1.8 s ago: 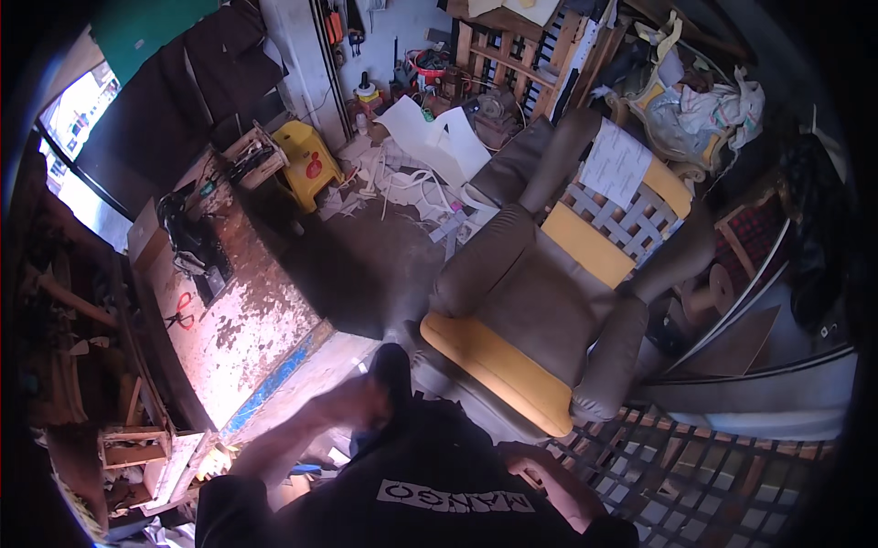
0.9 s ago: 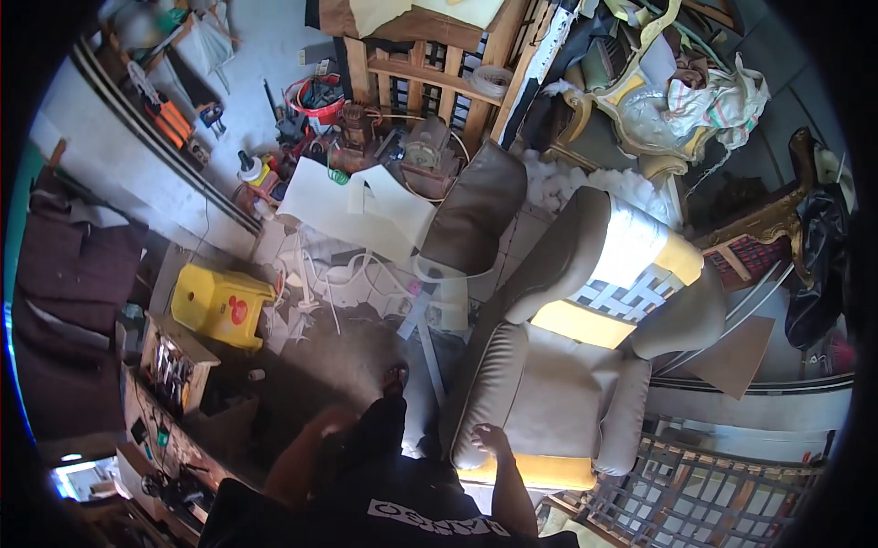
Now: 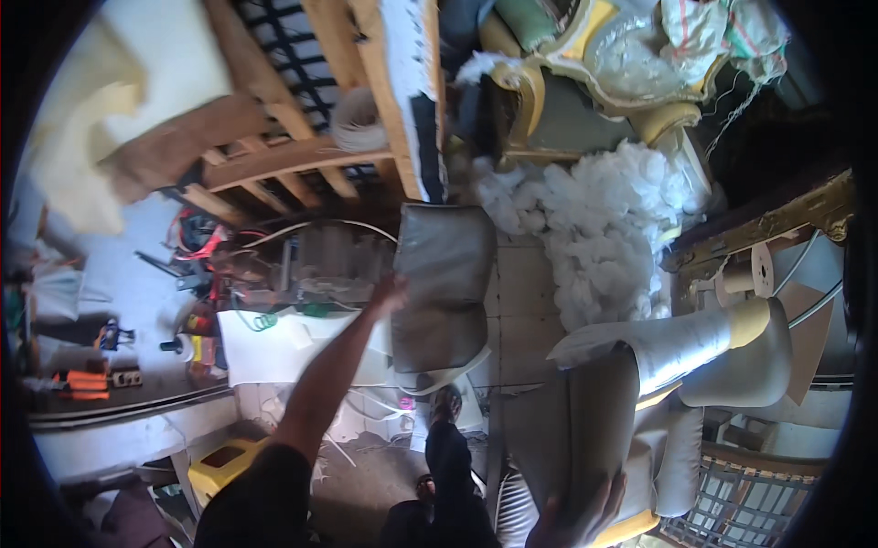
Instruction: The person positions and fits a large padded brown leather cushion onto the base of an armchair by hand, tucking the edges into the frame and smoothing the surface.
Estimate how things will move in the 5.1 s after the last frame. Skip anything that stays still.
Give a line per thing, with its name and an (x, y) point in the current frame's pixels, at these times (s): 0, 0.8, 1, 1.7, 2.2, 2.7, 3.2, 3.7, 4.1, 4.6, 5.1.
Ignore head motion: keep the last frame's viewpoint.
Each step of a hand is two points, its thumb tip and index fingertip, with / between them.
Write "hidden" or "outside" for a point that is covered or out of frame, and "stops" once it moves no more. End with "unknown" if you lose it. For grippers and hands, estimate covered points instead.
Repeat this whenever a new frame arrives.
brown padded leather cushion cover: (442, 290) (464, 351) (427, 401) hidden outside outside outside (593, 530) (579, 512) (579, 533) (579, 543)
left hand: (427, 287)/(425, 286) (380, 409)/(375, 410) (343, 450)/(342, 441) unknown
right hand: (565, 496)/(619, 480) (569, 506)/(614, 486) (550, 520)/(600, 509) outside outside outside outside outside outside outside outside

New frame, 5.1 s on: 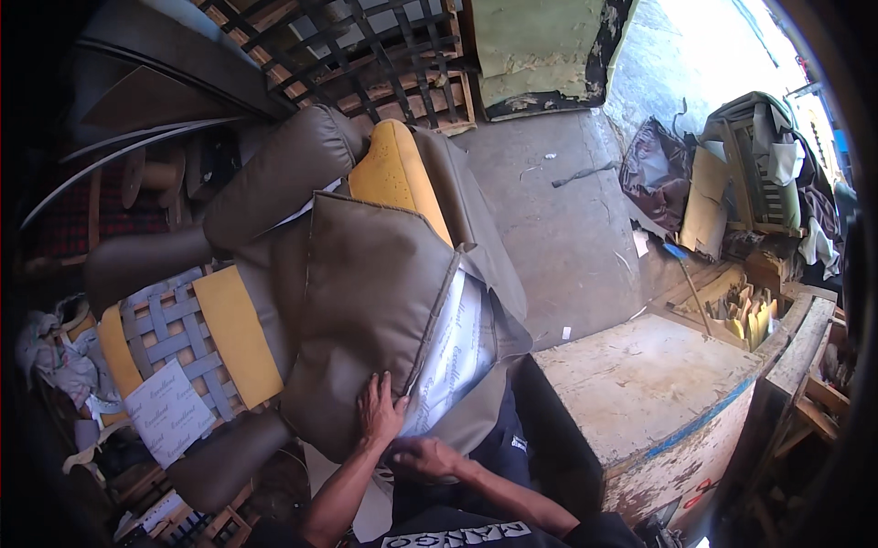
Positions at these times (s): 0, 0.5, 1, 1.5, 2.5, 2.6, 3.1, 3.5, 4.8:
brown padded leather cushion cover: (384, 326) (376, 324) (410, 293) (609, 153) (548, 218) (548, 218) (548, 218) (557, 219) (475, 295)
brown leather seat sheet with white printed backing: (279, 281) (279, 281) (279, 281) (279, 281) (279, 281) (324, 282) (317, 264) (252, 314) (274, 309)
left hand: (404, 400)/(384, 371) (381, 432)/(353, 420) (345, 431)/(353, 427) (360, 94)/(372, 94) (416, 362)/(376, 336) (422, 361)/(387, 332) (347, 346)/(353, 341) (290, 390)/(280, 372) (427, 304)/(431, 295)
right hand: (397, 459)/(395, 444) (447, 230)/(456, 227) (526, 212)/(525, 227) (757, 339)/(747, 302) (530, 297)/(540, 290) (522, 318)/(530, 312) (546, 291)/(550, 286) (556, 272)/(561, 255) (625, 345)/(621, 353)

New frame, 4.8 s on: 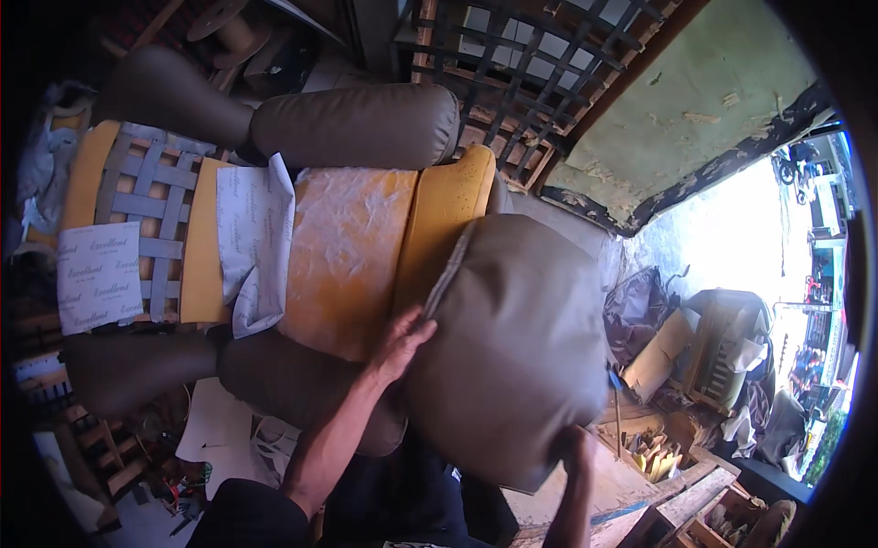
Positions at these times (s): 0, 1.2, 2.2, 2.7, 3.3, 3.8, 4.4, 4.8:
brown padded leather cushion cover: (510, 342) (441, 269) (509, 245) (439, 254) (414, 257) (418, 237) (431, 257) (435, 262)
left hand: (434, 324)/(439, 318) (394, 327)/(393, 328) (453, 344)/(459, 342) (402, 321)/(395, 318) (401, 322)/(398, 327) (403, 313)/(399, 319) (398, 355)/(394, 353) (395, 351)/(394, 350)
right hand: (570, 429)/(565, 435) (492, 142)/(479, 121) (525, 158)/(541, 154) (444, 165)/(449, 156) (428, 183)/(426, 180) (416, 252)/(397, 239) (412, 288)/(405, 269) (403, 349)/(395, 332)

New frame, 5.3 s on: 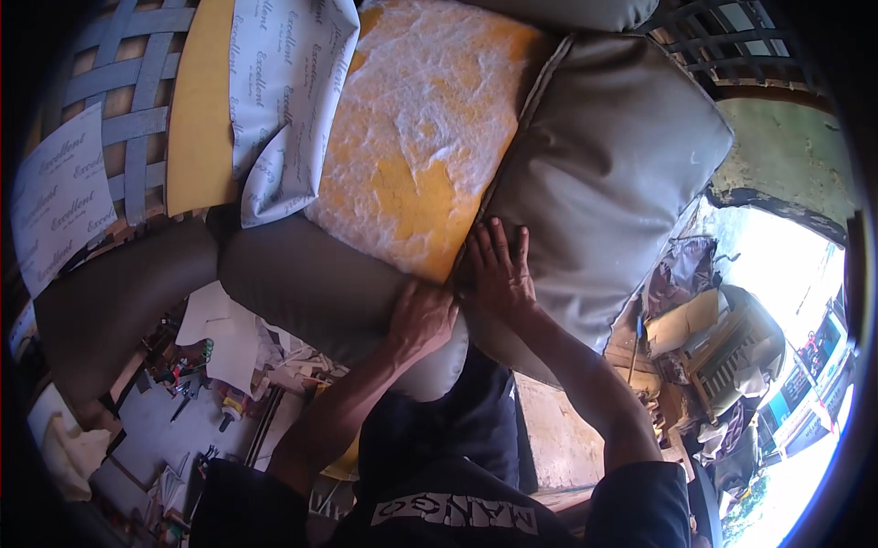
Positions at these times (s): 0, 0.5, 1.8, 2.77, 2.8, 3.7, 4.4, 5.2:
brown padded leather cushion cover: (604, 199) (585, 193) (586, 195) (594, 193) (598, 201) (613, 191) (607, 181) (604, 184)
left hand: (455, 305)/(449, 290) (462, 284)/(451, 289) (453, 278)/(446, 269) (460, 264)/(448, 253) (465, 263)/(453, 249) (536, 206)/(526, 170) (545, 63)/(535, 72) (541, 90)/(548, 74)
right hand: (465, 289)/(474, 243) (472, 283)/(478, 231) (466, 292)/(469, 247) (491, 240)/(481, 212) (491, 236)/(481, 208) (543, 142)/(532, 115) (577, 86)/(584, 53) (557, 86)/(559, 65)

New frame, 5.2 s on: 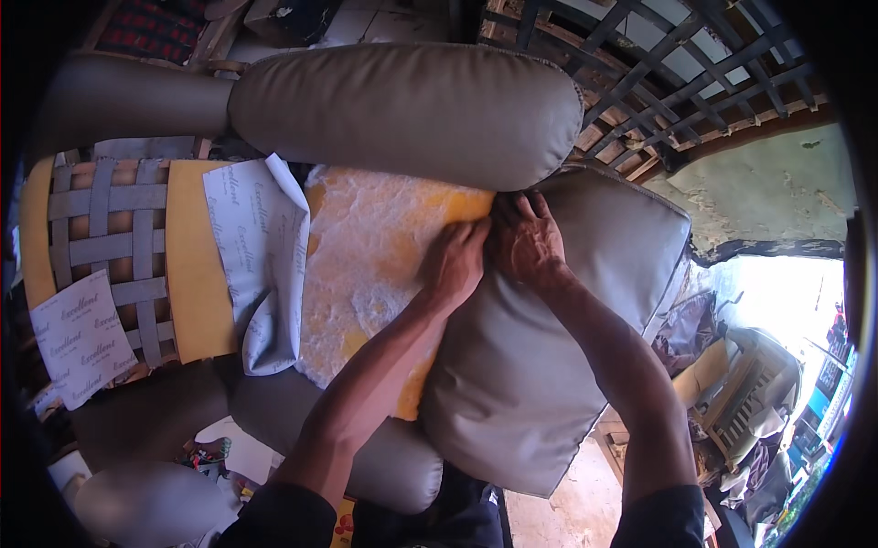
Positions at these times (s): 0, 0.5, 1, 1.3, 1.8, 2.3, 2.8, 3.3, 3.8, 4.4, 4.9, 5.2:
left hand: (483, 239)/(489, 218) (425, 263)/(444, 238) (497, 320)/(478, 285) (493, 324)/(470, 290) (487, 337)/(466, 301) (464, 395)/(450, 363) (465, 396)/(447, 363) (455, 403)/(435, 371) (239, 401)/(244, 403) (387, 508)/(390, 497) (354, 521)/(356, 512) (367, 536)/(365, 523)
right hand: (497, 233)/(500, 204) (484, 267)/(487, 238) (487, 274)/(485, 245) (486, 264)/(483, 242) (481, 261)/(493, 224) (455, 309)/(464, 270) (461, 340)/(458, 318) (445, 347)/(443, 322) (409, 488)/(409, 474) outside/(502, 547) outside outside

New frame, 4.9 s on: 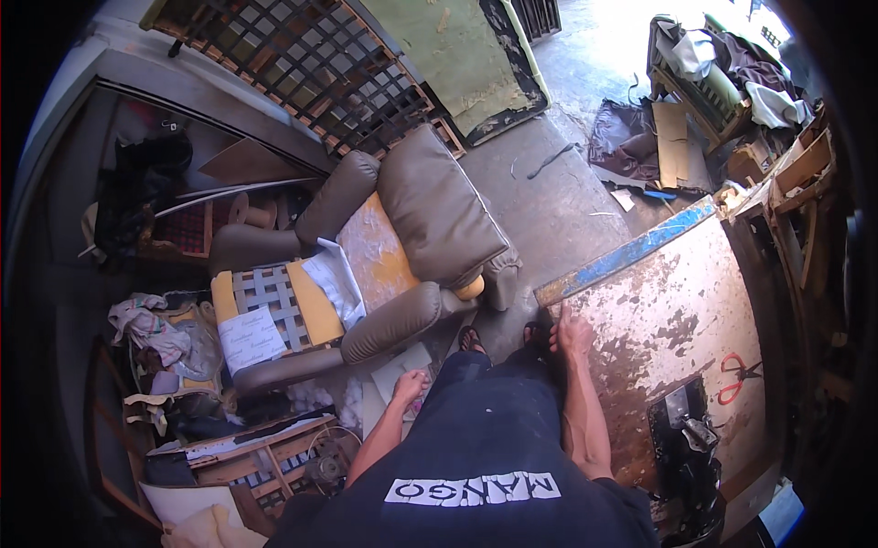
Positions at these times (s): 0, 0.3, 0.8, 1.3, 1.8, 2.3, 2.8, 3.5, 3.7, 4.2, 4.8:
brown padded leather cushion cover: (439, 210) (439, 210) (439, 210) (439, 210) (423, 204) (405, 241) (404, 232) (372, 232) (364, 233) (378, 247) (419, 239)
left hand: (424, 372)/(429, 373) (434, 376)/(434, 373) (479, 313)/(475, 313) (466, 349)/(467, 347) (488, 259)/(489, 245) (406, 297)/(399, 283) (445, 254)/(456, 251) (415, 262)/(420, 263) (413, 259)/(413, 253) (450, 268)/(453, 263) (482, 284)/(482, 281)
right hand: (563, 302)/(553, 334) (562, 310)/(554, 333) (561, 329)/(558, 346) (560, 326)/(558, 343) (471, 301)/(471, 307) (468, 284)/(476, 285) (452, 274)/(444, 279) (417, 282)/(436, 267) (412, 286)/(427, 269) (440, 280)/(445, 274) (476, 314)/(472, 310)

